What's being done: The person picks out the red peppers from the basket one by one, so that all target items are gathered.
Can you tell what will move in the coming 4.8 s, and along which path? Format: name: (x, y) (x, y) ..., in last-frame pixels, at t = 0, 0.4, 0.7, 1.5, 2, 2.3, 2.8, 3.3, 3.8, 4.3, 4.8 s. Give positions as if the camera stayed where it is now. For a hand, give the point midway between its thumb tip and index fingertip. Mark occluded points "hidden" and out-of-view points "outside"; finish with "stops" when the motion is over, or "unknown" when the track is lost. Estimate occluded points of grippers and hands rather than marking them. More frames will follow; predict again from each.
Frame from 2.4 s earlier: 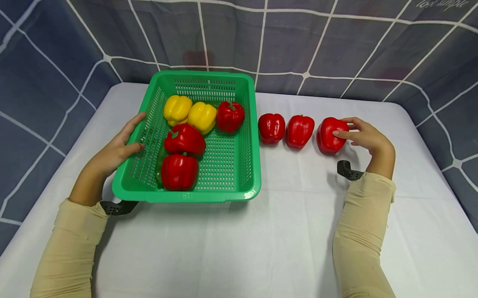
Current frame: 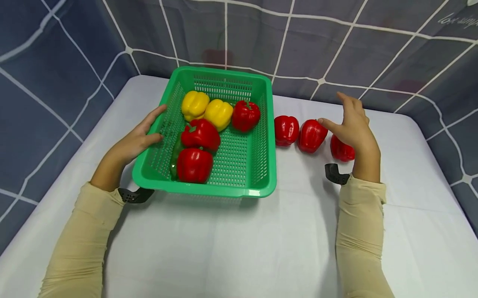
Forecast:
red bell pepper: (246, 116) (246, 116) (246, 116) (246, 116) (240, 119) (240, 119) (239, 124) (239, 122) (242, 115) stops
right hand: (329, 104) (289, 99) (248, 108) (237, 119) (237, 118) (238, 120) (237, 124) (237, 117) (239, 107) (237, 110) (235, 108)

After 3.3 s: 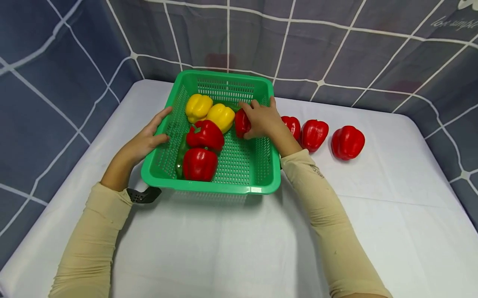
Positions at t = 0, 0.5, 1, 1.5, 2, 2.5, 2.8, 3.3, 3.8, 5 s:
red bell pepper: (242, 123) (244, 116) (245, 116) (244, 112) (248, 107) (251, 106) (253, 106) (256, 105) (265, 112) (296, 130)
right hand: (240, 118) (242, 108) (240, 111) (238, 109) (240, 104) (244, 103) (246, 104) (249, 103) (260, 108) (294, 128)

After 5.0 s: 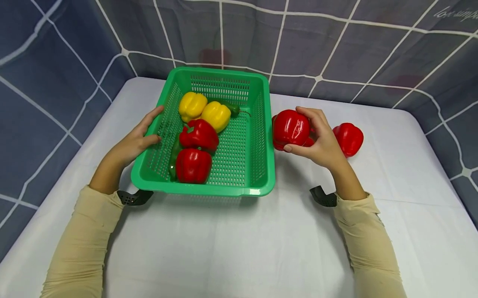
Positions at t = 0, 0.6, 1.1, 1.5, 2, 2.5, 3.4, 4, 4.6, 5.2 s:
red bell pepper: (291, 130) (290, 147) (287, 153) (284, 155) stops
right hand: (290, 127) (288, 146) (282, 154) (279, 157) (278, 158) (280, 157) stops

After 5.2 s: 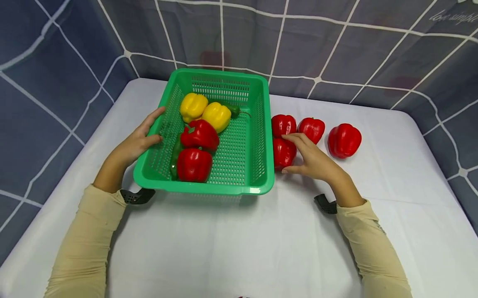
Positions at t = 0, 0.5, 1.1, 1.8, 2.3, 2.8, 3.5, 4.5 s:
red bell pepper: (200, 136) (200, 136) (200, 136) (200, 136) (200, 136) (199, 139) (206, 141) (222, 142)
right hand: (282, 155) (286, 148) (271, 114) (213, 110) (202, 122) (197, 141) (203, 142) (226, 144)

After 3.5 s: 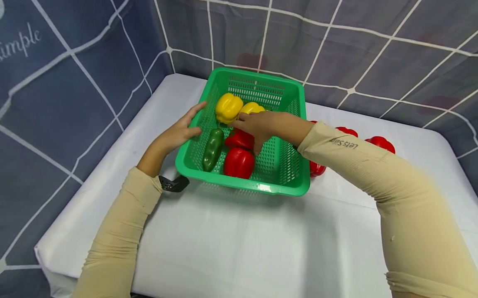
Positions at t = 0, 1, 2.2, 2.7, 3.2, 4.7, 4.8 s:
red bell pepper: (240, 139) (255, 142) (255, 142) (267, 131) (286, 122) (346, 145) (347, 148)
right hand: (240, 140) (261, 144) (254, 142) (268, 132) (286, 123) (346, 147) (349, 152)

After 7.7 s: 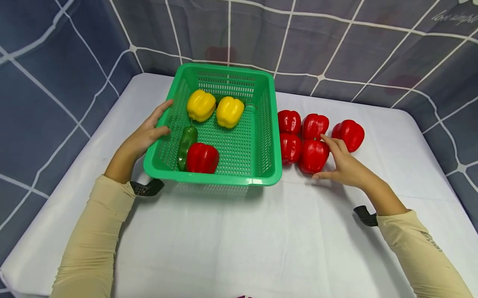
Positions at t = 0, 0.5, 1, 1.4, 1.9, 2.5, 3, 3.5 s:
right hand: (317, 156) (315, 147) (303, 139) (291, 130) (275, 120) (231, 141) (214, 159) (206, 160)

